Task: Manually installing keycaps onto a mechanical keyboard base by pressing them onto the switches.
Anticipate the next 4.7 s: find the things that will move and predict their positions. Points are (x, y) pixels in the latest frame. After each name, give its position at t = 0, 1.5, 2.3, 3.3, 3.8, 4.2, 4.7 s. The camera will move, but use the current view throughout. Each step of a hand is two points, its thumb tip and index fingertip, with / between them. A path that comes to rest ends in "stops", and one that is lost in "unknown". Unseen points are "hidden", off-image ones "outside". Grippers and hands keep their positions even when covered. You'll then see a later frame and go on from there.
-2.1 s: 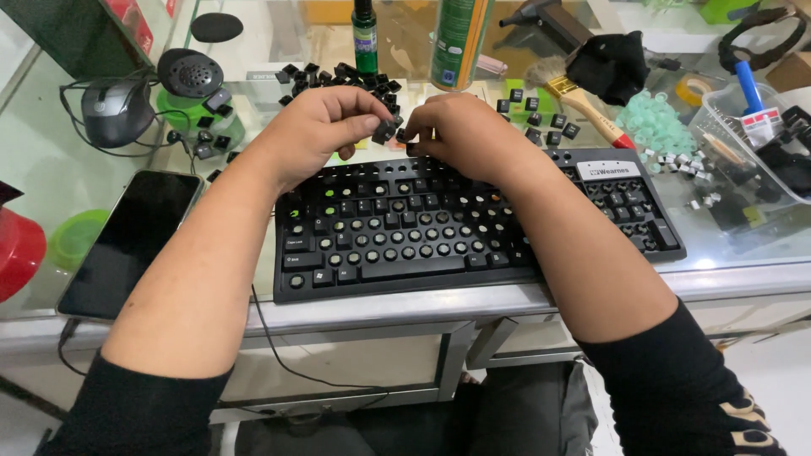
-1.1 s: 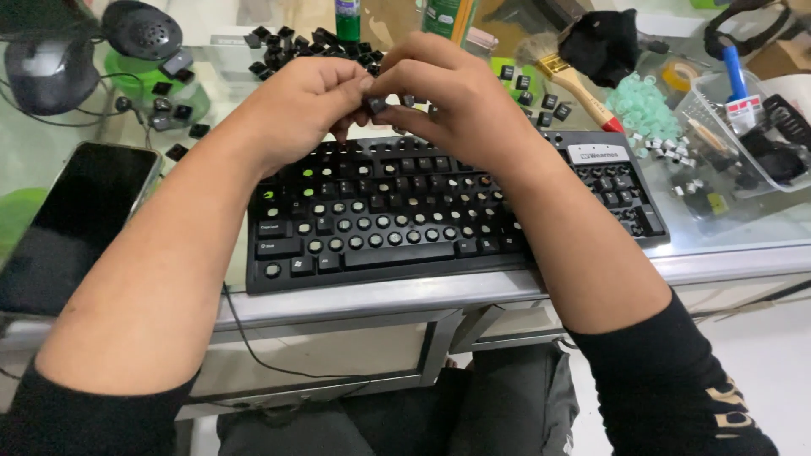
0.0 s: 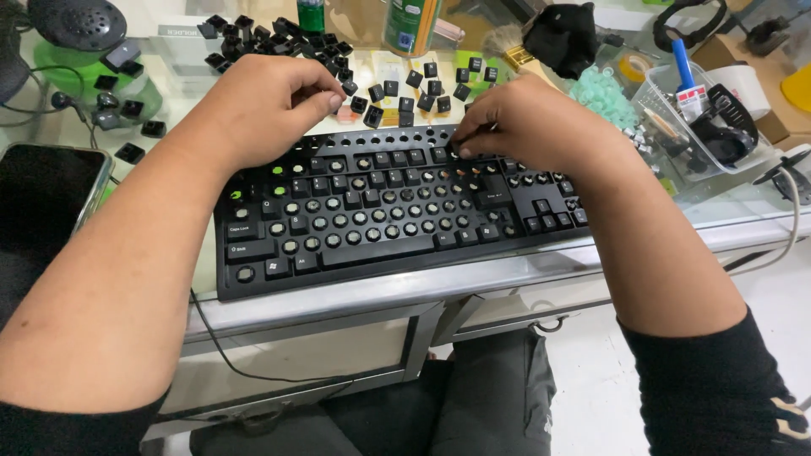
wide black keycap: hidden (361, 106) (359, 68) (310, 130) (227, 208) stops
left hand: (333, 99)/(340, 103) (331, 92)/(341, 92) (361, 94)/(333, 67) (284, 51)/(279, 14) (268, 33)/(245, 57) (265, 37)/(267, 39) (267, 31)/(250, 53)
right hand: (462, 151)/(455, 142) (372, 98)/(365, 92) (371, 74)/(378, 51) (325, 143)/(321, 132) (238, 214)/(238, 209) (244, 215)/(242, 211) (245, 216)/(240, 218)

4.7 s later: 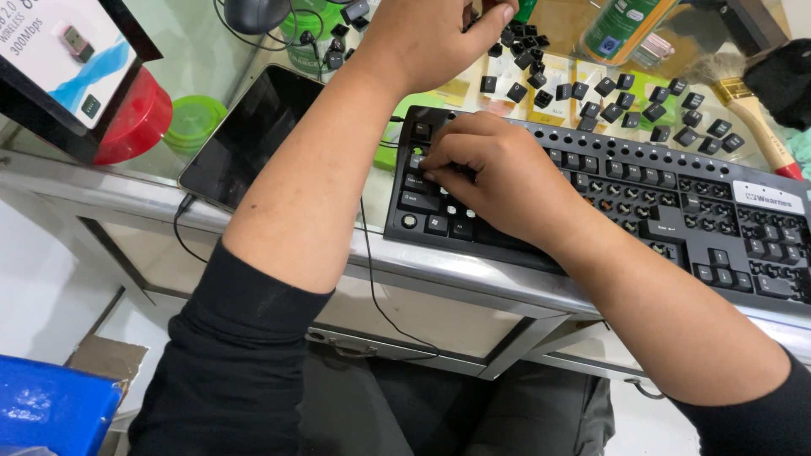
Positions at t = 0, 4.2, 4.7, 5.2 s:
left hand: (511, 8)/(484, 26) (434, 28)/(452, 35) (439, 47)/(443, 37) (507, 20)/(519, 11)

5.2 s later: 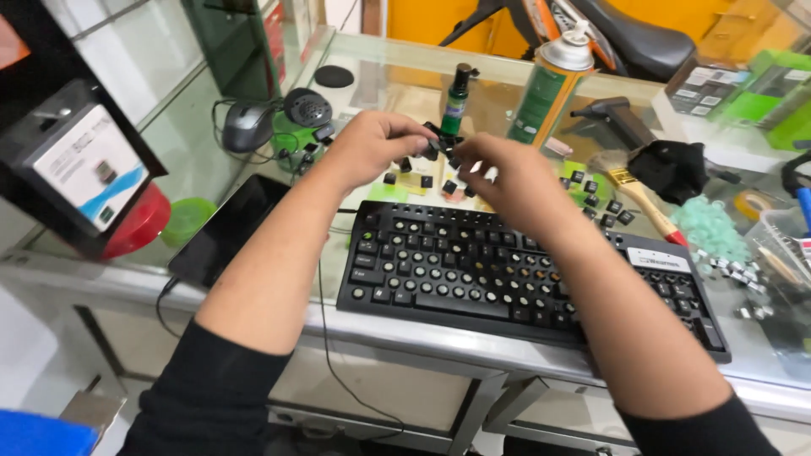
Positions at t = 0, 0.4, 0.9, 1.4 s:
black keycap: (431, 151) (459, 159) (560, 174) (646, 186)
left hand: (427, 142)/(436, 135) (455, 152)/(457, 146) (433, 149)/(432, 147) (413, 146)/(410, 149)
right hand: (463, 180)/(459, 154) (457, 175)/(468, 149) (537, 154)/(551, 144) (639, 199)/(652, 187)

